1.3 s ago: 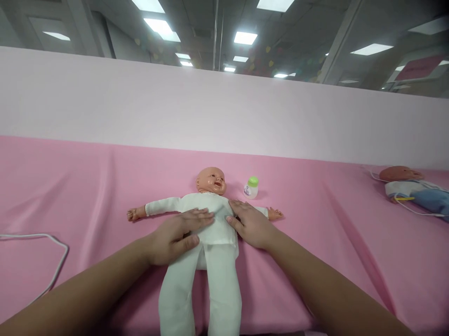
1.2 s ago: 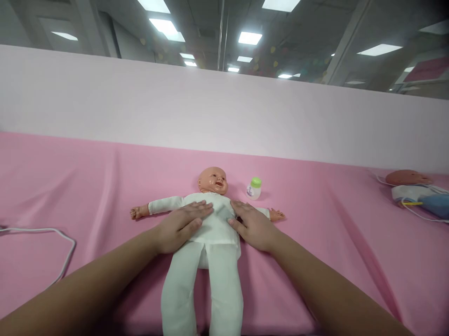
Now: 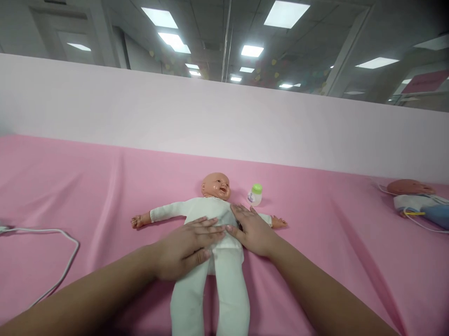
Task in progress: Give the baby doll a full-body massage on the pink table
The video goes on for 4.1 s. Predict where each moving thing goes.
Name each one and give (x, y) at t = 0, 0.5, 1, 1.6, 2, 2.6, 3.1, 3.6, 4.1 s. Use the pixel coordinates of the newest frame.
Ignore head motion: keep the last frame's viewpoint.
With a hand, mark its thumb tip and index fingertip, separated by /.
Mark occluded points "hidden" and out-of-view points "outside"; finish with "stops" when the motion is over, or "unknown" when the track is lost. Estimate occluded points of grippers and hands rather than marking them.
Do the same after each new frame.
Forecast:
left hand: (212, 256)/(228, 233) (199, 215)/(201, 202) (201, 218)/(204, 203) (206, 230)/(216, 215) (200, 212)/(199, 199) (177, 213)/(181, 198) (161, 208)/(150, 210) (153, 196)/(154, 197) (153, 193)/(154, 191)
right hand: (225, 227)/(230, 206) (228, 248)/(212, 229) (225, 225)/(225, 206) (228, 223)/(231, 205) (219, 267)/(203, 240) (244, 222)/(241, 213) (270, 218)/(272, 217) (274, 207)/(270, 208) (273, 204)/(271, 209)

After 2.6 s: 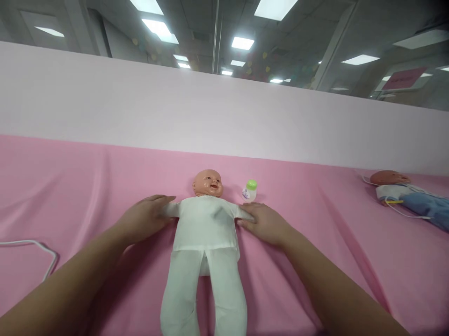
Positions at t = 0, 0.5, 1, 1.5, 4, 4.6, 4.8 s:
baby doll in white clothes: (206, 241) (205, 241) (205, 240) (203, 238) (204, 224) (203, 235) (204, 237)
left hand: (170, 216)/(173, 199) (151, 211)/(140, 214) (143, 198)/(143, 199) (142, 195)/(143, 192) unknown
right hand: (240, 221)/(237, 211) (265, 214)/(268, 214) (269, 204)/(265, 204) (268, 200)/(266, 206) (266, 200)/(265, 199) (266, 202)/(261, 205) (267, 211)/(263, 207)

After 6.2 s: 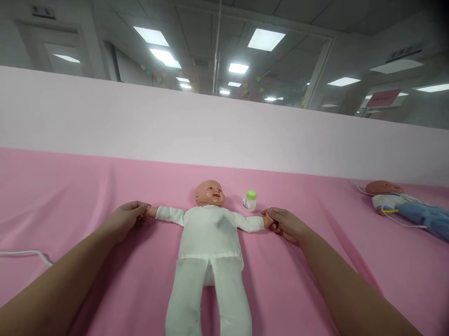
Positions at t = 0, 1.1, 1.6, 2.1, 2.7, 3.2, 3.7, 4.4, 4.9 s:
left hand: (150, 205)/(149, 211) (153, 211)/(151, 209) (153, 207)/(151, 209) (154, 207)/(152, 204) (157, 208)/(153, 198) (163, 208)/(160, 207) (180, 216)/(178, 208) (189, 231)/(199, 230) unknown
right hand: (267, 210)/(263, 216) (267, 222)/(264, 216) (264, 211)/(262, 214) (265, 223)/(258, 206) unknown

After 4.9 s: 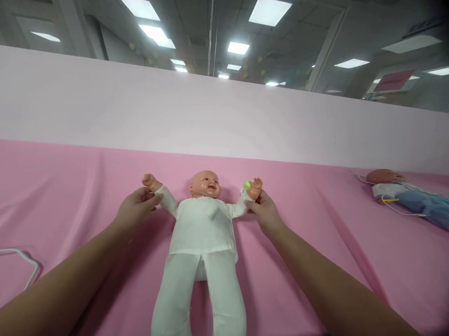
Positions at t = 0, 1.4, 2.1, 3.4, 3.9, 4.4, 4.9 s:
right hand: (245, 202)/(246, 192) (234, 209)/(233, 198) (255, 194)/(261, 188) (256, 192)/(268, 183) (226, 228)/(215, 224) (247, 199)/(252, 186) unknown

